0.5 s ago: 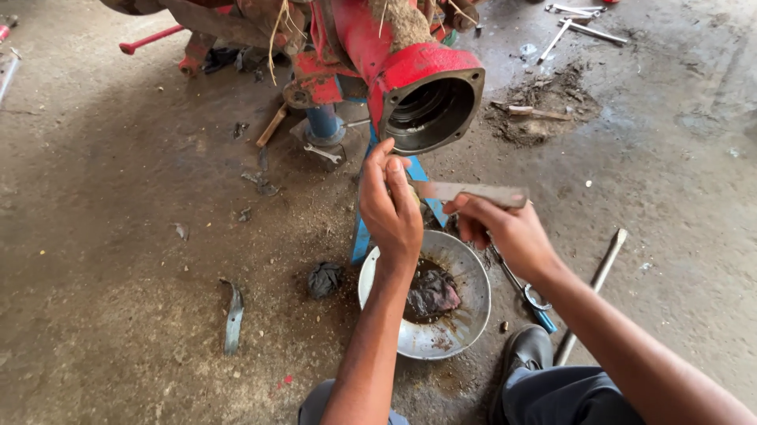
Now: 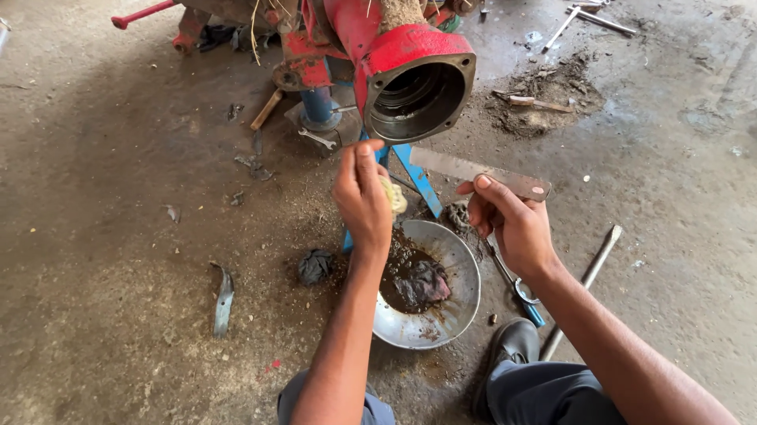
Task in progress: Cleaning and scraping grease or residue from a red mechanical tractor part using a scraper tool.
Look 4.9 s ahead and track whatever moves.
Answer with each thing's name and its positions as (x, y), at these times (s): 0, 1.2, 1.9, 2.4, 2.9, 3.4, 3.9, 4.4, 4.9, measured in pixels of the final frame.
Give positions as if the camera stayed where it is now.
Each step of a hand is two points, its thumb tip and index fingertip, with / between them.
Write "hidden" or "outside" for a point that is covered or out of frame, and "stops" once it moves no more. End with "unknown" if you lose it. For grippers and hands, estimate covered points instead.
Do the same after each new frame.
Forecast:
flat metal scraper blade: (479, 174) (453, 154) (415, 116) (433, 174) (469, 173) (443, 193) (478, 227) (525, 247) (522, 228)
yellowish cleaning rag: (393, 196) (407, 201) (414, 202) (419, 208) (457, 232) (449, 242) (478, 274) (504, 300) (501, 272)
left hand: (365, 148)/(383, 145) (389, 149)/(404, 152) (399, 152)/(409, 141) (398, 183)/(405, 160) (444, 216)/(456, 219) (455, 250)/(458, 255) (488, 232)/(488, 237) (528, 266)/(521, 271) (523, 243)/(514, 247)
right hand: (485, 182)/(464, 193) (470, 168)/(462, 162) (426, 143)/(419, 108) (438, 201)/(439, 194) (474, 190)/(479, 196) (453, 206)/(463, 203) (511, 234)/(498, 237) outside (570, 415)/(569, 412)

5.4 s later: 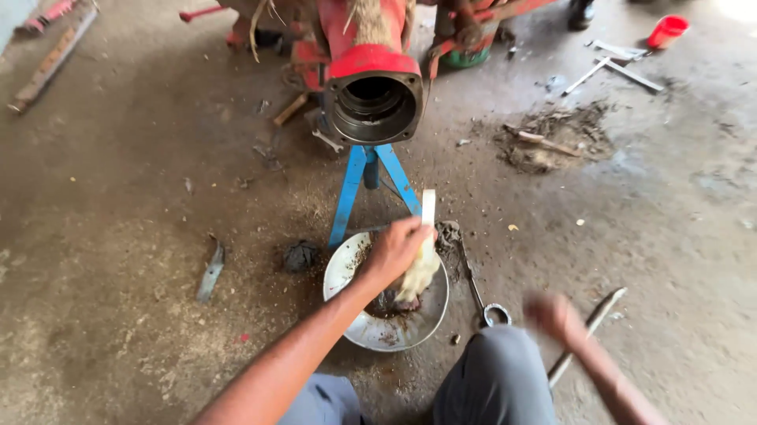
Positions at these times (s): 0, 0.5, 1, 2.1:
flat metal scraper blade: (428, 214) (390, 200) (368, 226) (358, 143)
yellowish cleaning rag: (419, 269) (376, 243) (346, 213) (369, 219)
left hand: (429, 230)/(432, 239) (378, 192)/(375, 189) (306, 183)/(308, 165) (341, 172)/(344, 161)
right hand: (530, 313)/(530, 308) (398, 201)/(395, 195) (382, 234)/(375, 230) (370, 159)/(362, 125)

